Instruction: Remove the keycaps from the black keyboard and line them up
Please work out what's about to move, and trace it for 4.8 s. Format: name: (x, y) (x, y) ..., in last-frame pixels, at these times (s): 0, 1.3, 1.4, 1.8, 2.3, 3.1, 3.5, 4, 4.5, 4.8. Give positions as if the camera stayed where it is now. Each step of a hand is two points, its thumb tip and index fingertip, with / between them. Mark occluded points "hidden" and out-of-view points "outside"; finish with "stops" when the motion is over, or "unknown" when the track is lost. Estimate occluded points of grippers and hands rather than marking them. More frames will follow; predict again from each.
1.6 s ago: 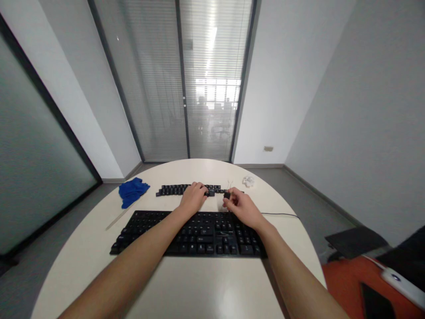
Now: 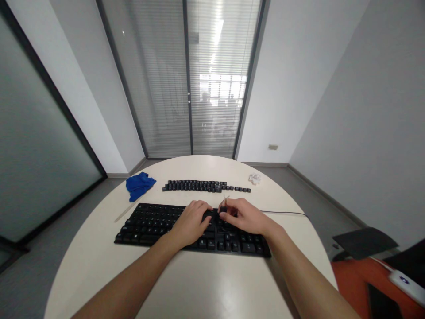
wire keycap puller with black handle: (223, 208) (222, 202) (222, 201) (221, 201) (222, 201) (228, 196) (221, 205) (230, 191) (229, 188) (227, 188)
black keycap: hidden (214, 213) (214, 213) (213, 213) (214, 214) (210, 210) (212, 210) (226, 192) stops
right hand: (223, 215)/(220, 214) (217, 207)/(218, 205) (218, 207)/(217, 206) (217, 206)/(219, 207) (217, 205)/(220, 207) (224, 199)/(222, 195) (216, 211)/(213, 207) (228, 196)/(227, 193) (229, 193)/(229, 190) (227, 192)/(227, 189)

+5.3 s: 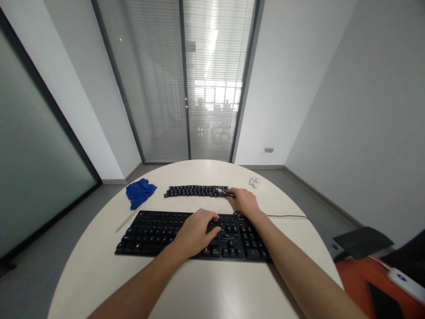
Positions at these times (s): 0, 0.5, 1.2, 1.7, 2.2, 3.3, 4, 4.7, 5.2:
wire keycap puller with black handle: (229, 193) (238, 189) (231, 212) (230, 216) (235, 206) (230, 208) (230, 207) (235, 207) (229, 212)
black keycap: hidden hidden hidden hidden (230, 224) (219, 220) (218, 217) (218, 219) (217, 214)
left hand: (218, 228)/(219, 221) (219, 230)/(220, 222) (217, 226)/(219, 222) (217, 226)/(219, 222) (218, 226)/(220, 222) (217, 224)/(219, 219) (218, 223)/(216, 213) (217, 223)/(219, 218) (215, 218)/(215, 213)
right hand: (229, 197)/(228, 193) (231, 190)/(233, 192) (226, 217)/(231, 221) (227, 223)/(230, 222) (229, 210)/(231, 213) (222, 211)/(221, 220) (221, 210)/(219, 214) (226, 206)/(227, 212) (221, 217)/(218, 213)

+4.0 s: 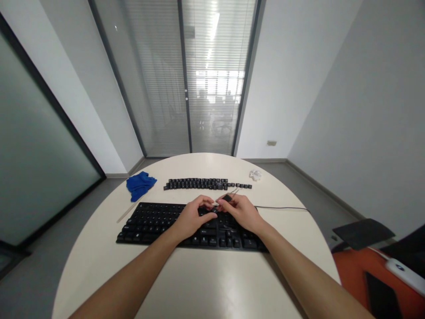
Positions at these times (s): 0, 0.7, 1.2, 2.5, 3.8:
wire keycap puller with black handle: (227, 198) (232, 198) (227, 204) (235, 187) (241, 201)
black keycap: (216, 209) (216, 211) (214, 205) (231, 188) (229, 188)
left hand: (215, 215)/(213, 204) (215, 215)/(217, 210) (213, 209)/(213, 205) (216, 217)/(218, 209) (219, 226)/(223, 220)
right hand: (218, 202)/(217, 206) (224, 198)/(224, 204) (218, 208)/(216, 205) (234, 189)/(235, 187) (228, 203)/(232, 211)

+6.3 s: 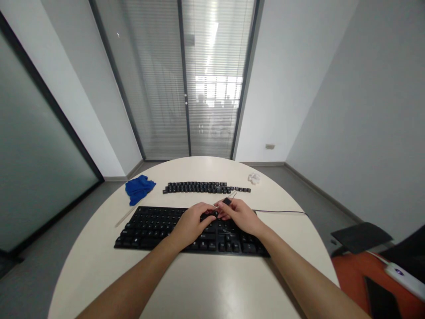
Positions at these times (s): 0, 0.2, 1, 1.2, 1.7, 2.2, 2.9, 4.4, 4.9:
wire keycap puller with black handle: (227, 201) (227, 202) (228, 202) (231, 201) (227, 207) (243, 195) (235, 190) (231, 211) (235, 204)
black keyboard: (195, 230) (195, 230) (195, 230) (195, 230) (195, 230) (195, 230) (195, 230) (184, 228) (185, 229)
black keycap: (218, 214) (217, 214) (217, 215) (213, 211) (215, 208) (238, 195) (233, 192) stops
left hand: (214, 217)/(218, 211) (214, 217)/(217, 211) (216, 219)/(218, 214) (214, 215)/(213, 209) (214, 217)/(212, 207) (217, 225)/(218, 212) (216, 226)/(218, 217) (206, 231)/(213, 219) (204, 231)/(213, 220)
right hand: (219, 203)/(215, 207) (219, 205)/(214, 207) (220, 203)/(217, 203) (224, 201)/(220, 202) (220, 208)/(214, 207) (242, 196)/(238, 195) (236, 193)/(234, 192) (226, 220)/(230, 225) (227, 210)/(232, 219)

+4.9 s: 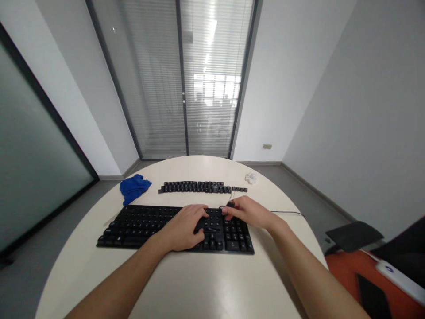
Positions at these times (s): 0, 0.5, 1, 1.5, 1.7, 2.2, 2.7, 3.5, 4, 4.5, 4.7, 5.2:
wire keycap puller with black handle: (230, 204) (230, 198) (225, 202) (224, 202) (223, 201) (224, 201) (222, 202) (224, 204) (231, 199) (240, 190) (238, 190) (237, 189)
black keycap: hidden (218, 213) (212, 214) (211, 213) (212, 213) (211, 214) (212, 214) (209, 212) (217, 203) (236, 193) stops
left hand: (199, 231)/(208, 220) (210, 222)/(209, 216) (211, 218)/(212, 212) (209, 216)/(209, 213) (209, 217)/(211, 211) (208, 215)/(212, 211) (210, 216)/(214, 211) (210, 215)/(205, 210) (214, 222)/(210, 206) (214, 224)/(214, 211) stops
right hand: (223, 210)/(227, 219) (220, 199)/(219, 207) (216, 204)/(211, 211) (213, 204)/(210, 209) (214, 203)/(208, 204) (214, 202)/(208, 206) (213, 205)/(207, 207) (213, 209)/(208, 209) (221, 204)/(217, 202) (238, 194)/(240, 195) (238, 194)/(239, 195) (236, 193)/(236, 188)

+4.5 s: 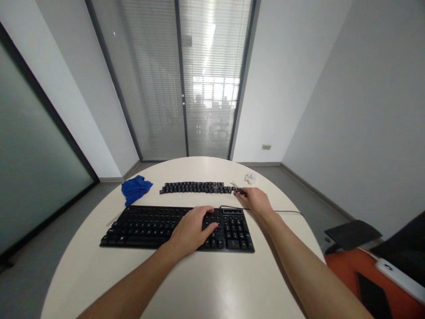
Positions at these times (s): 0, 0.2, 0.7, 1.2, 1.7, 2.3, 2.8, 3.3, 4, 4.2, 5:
wire keycap puller with black handle: (240, 191) (238, 190) (237, 189) (243, 190) (237, 205) (239, 205) (238, 202) (226, 203) stops
black keycap: hidden hidden hidden hidden hidden hidden (233, 220) (215, 214) (212, 212) (213, 212) (215, 219)
left hand: (214, 223)/(214, 211) (214, 223)/(215, 212) (213, 222)/(214, 212) (220, 235)/(220, 215) (219, 236)/(220, 215) (220, 236)/(220, 216) (220, 236)/(219, 216) (212, 217)/(213, 210) (210, 213)/(210, 210) (211, 214)/(211, 210) (215, 221)/(215, 218)
right hand: (238, 194)/(240, 195) (238, 194)/(239, 195) (236, 193)/(236, 188) (237, 191)/(234, 201) (230, 212)/(236, 220) (232, 211)/(231, 216) (232, 209)/(233, 216) (217, 206)/(213, 209) (216, 205)/(211, 211) (216, 206)/(210, 206) (216, 205)/(211, 206)

